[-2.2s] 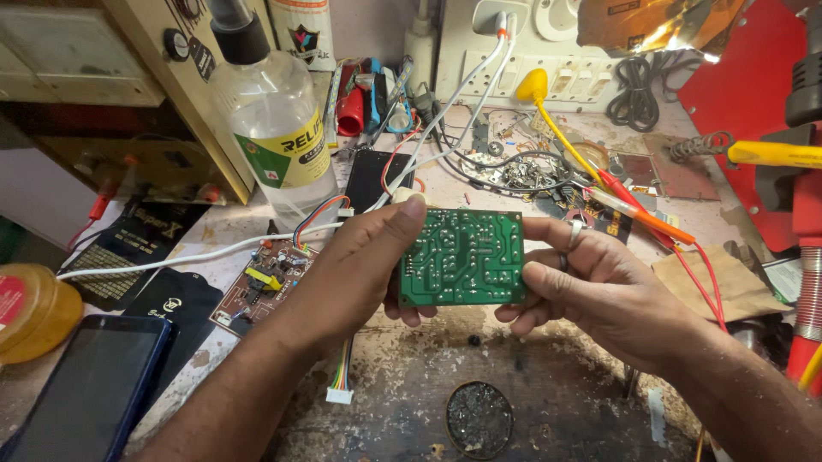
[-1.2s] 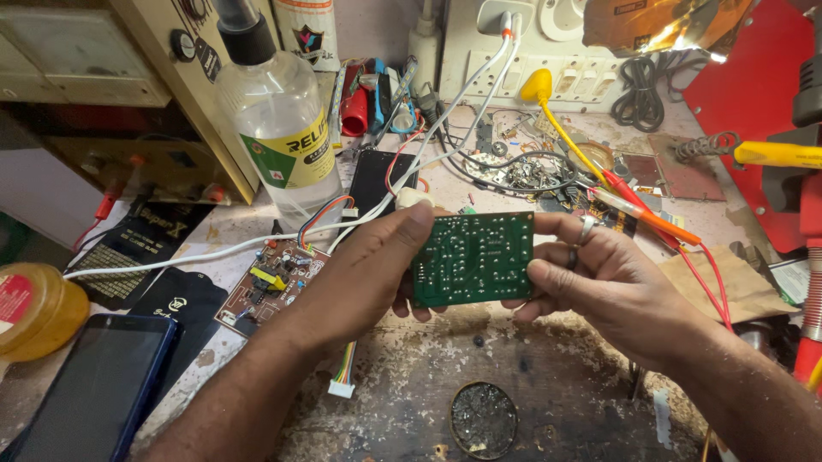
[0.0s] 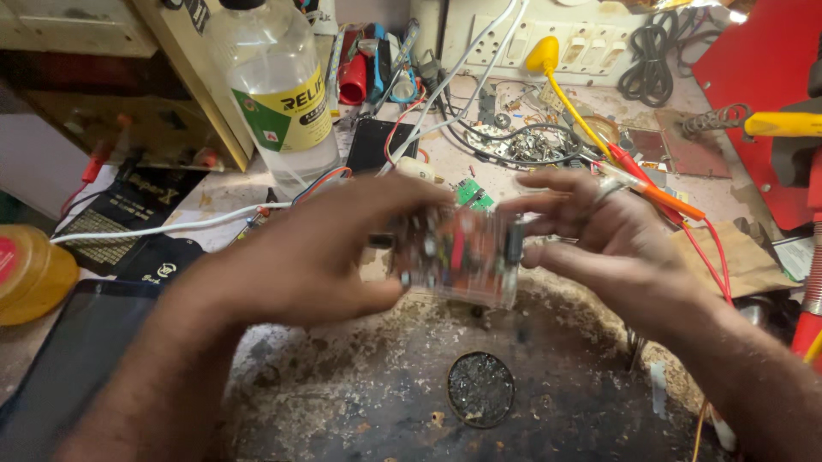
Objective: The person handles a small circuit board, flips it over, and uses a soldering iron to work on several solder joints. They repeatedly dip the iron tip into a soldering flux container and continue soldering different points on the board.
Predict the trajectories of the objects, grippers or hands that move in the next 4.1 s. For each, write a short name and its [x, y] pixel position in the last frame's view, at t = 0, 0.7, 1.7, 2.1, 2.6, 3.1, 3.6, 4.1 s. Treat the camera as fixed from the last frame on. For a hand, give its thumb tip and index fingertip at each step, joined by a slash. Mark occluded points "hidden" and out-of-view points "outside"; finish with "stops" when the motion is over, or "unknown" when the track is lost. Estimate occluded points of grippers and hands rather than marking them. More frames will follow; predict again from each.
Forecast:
green and brown circuit board with ribbon cable: [459, 254] [437, 267] stops
small black cylindrical capacitor: hidden hidden [510, 220] [507, 227] [487, 236] [496, 224] [501, 230] [503, 230]
left hand: [394, 290]/[444, 204] [394, 305]/[438, 198] [393, 316]/[429, 224] [391, 320]/[424, 231] [404, 335]/[437, 213] [420, 310]/[437, 228] stops
right hand: [538, 253]/[516, 213] [502, 252]/[499, 239] [523, 229]/[514, 214] [519, 238]/[505, 220] [507, 249]/[498, 230] [523, 232]/[509, 212] [529, 239]/[517, 218] [534, 237]/[516, 219]

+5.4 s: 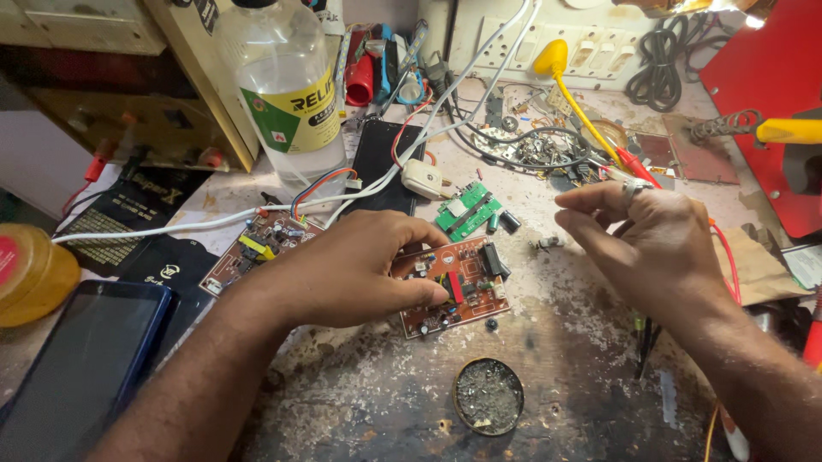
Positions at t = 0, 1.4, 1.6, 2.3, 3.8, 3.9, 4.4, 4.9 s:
green and brown circuit board with ribbon cable: [451, 286] [468, 272] [468, 273] [466, 268] [466, 257] stops
small black cylindrical capacitor: [510, 222] [502, 243] [498, 246] [504, 245] [492, 240] stops
left hand: [435, 302]/[444, 252] [456, 308]/[464, 241] [458, 306]/[466, 236] [470, 303]/[471, 229] [475, 297]/[488, 231] [473, 294]/[490, 230] [465, 291]/[484, 229] [461, 292]/[478, 225]
right hand: [560, 222]/[564, 206] [519, 258]/[513, 232] [513, 264]/[506, 235] [515, 259]/[512, 234] [510, 255]/[510, 232] [508, 256]/[508, 232] stops

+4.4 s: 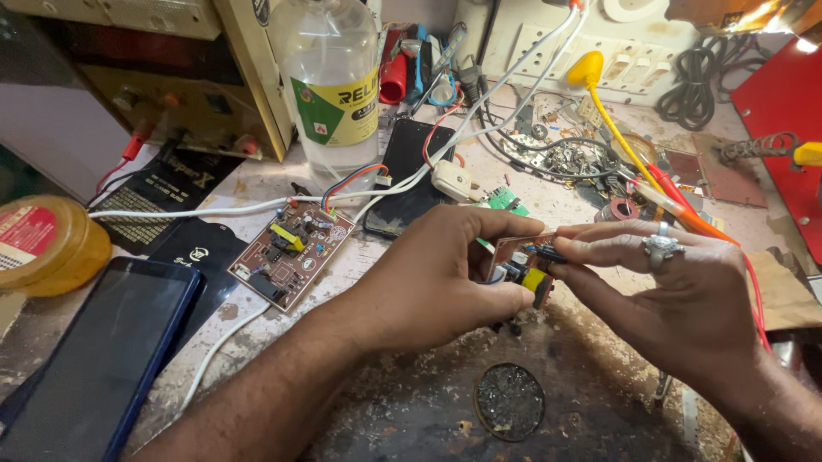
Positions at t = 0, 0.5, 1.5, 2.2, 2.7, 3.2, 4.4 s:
green and brown circuit board with ribbon cable: [521, 269] [520, 268] [517, 267] [520, 270] [523, 260] [524, 258] [524, 253]
small black cylindrical capacitor: [548, 253] [549, 254] [569, 245] [556, 246] [553, 244] [550, 245] [545, 241]
left hand: [526, 304]/[542, 239] [520, 304]/[535, 234] [516, 296]/[529, 224] [525, 295]/[536, 223] [526, 300]/[532, 222] [527, 299]/[531, 226] [534, 295]/[533, 218]
right hand: [563, 273]/[566, 248] [563, 275]/[568, 247] [584, 266]/[579, 239] [568, 265]/[572, 239] [564, 263]/[569, 239] [564, 263]/[568, 240] [557, 257]/[556, 231]

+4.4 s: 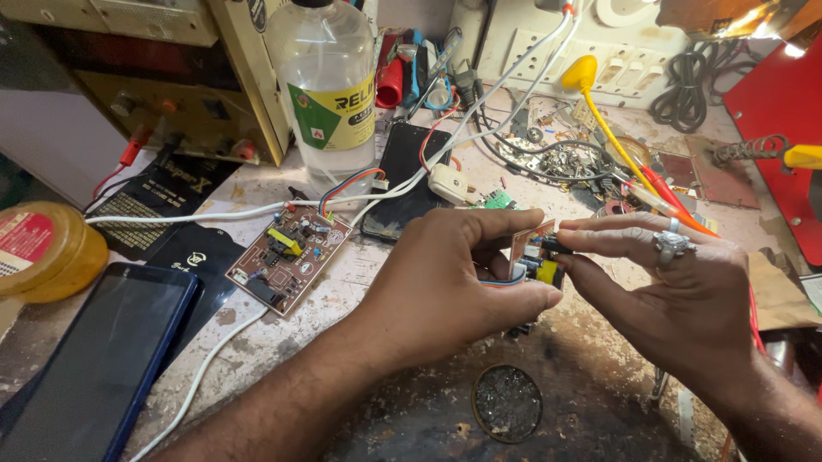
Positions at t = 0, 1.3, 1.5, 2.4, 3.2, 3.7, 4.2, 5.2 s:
green and brown circuit board with ribbon cable: [536, 257] [537, 262] [529, 260] [521, 269] [516, 266] [522, 272] [520, 252] [519, 282]
small black cylindrical capacitor: [555, 244] [553, 246] [549, 245] [547, 264] [541, 276] [550, 286] [523, 227] [513, 244]
left hand: [550, 299]/[543, 221] [547, 307]/[547, 235] [543, 293]/[541, 224] [559, 311]/[558, 235] [557, 319]/[520, 255] [567, 330]/[543, 264] [520, 233]/[513, 208] [489, 235]/[509, 223]
right hand: [567, 260]/[566, 233] [571, 262]/[569, 241] [568, 266]/[563, 241] [567, 293]/[561, 261] [553, 301]/[558, 267] [566, 311]/[570, 287] [598, 303]/[595, 235] [578, 349]/[573, 277]

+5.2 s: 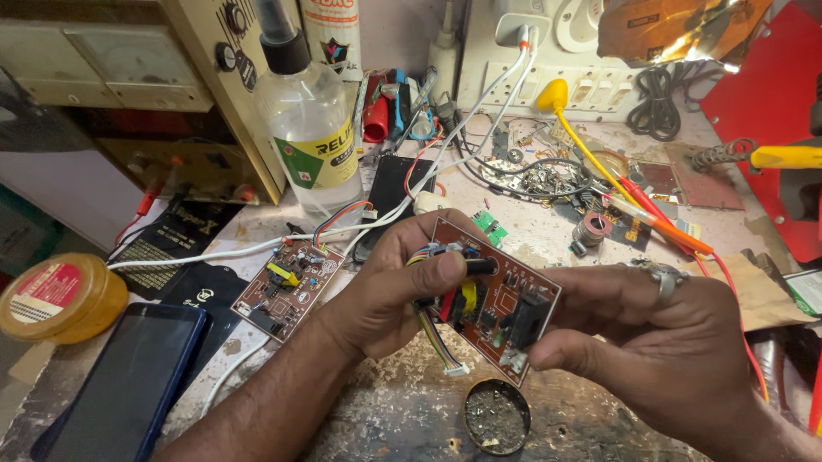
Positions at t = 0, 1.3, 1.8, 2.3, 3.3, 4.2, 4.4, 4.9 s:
green and brown circuit board with ribbon cable: [491, 299] [531, 286] [530, 304] [514, 267] [506, 268] [466, 226] [477, 237] [485, 251]
yellow-handled soldering iron: [785, 157] [785, 157] [785, 157] [785, 157] [785, 157] outside [742, 332] [678, 356]
left hand: [455, 262]/[480, 248] [557, 347]/[534, 318] [537, 349]/[550, 376] [544, 308]/[523, 313] [517, 312]/[511, 314] [495, 265]/[468, 260] [494, 273]/[480, 281] [499, 273]/[492, 283]
right hand: [548, 354]/[540, 290] [577, 313]/[567, 264] [585, 325]/[605, 287] [695, 163]/[678, 164] [732, 165]/[771, 175] [788, 169]/[799, 162] [760, 335]/[729, 309] [657, 363]/[644, 348]

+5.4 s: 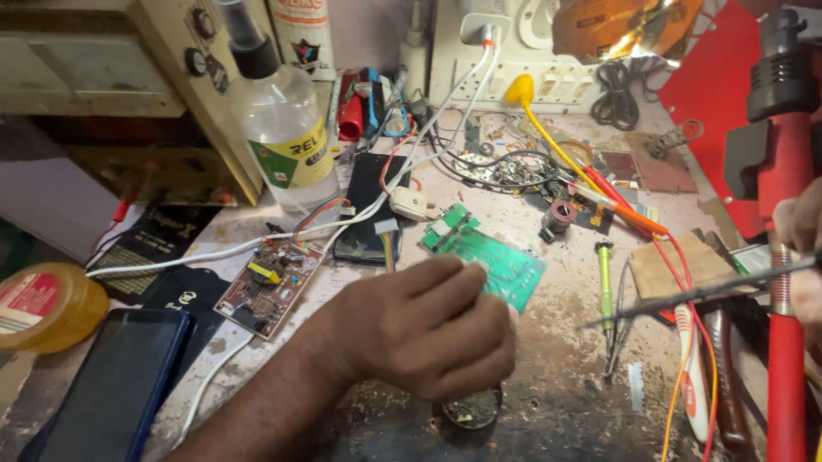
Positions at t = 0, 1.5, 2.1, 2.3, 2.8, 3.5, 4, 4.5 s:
green and brown circuit board with ribbon cable: [491, 272] [510, 296] [510, 298] [510, 297] [508, 301] stops
yellow-handled soldering iron: [803, 263] [765, 231] [761, 225] [760, 225] [753, 226] stops
left hand: [507, 318]/[493, 321] [525, 347]/[509, 356] [531, 348]/[511, 358] [529, 352]/[509, 358] [528, 348]/[509, 361] [517, 356]/[508, 363] [521, 359]/[507, 365] [519, 362]/[509, 364]
right hand: [779, 208]/[764, 222] [808, 183]/[771, 226] [800, 164]/[780, 208] [791, 175]/[758, 212] [775, 168]/[765, 207] [787, 170]/[762, 215] [788, 162]/[762, 194] [779, 177]/[770, 176]

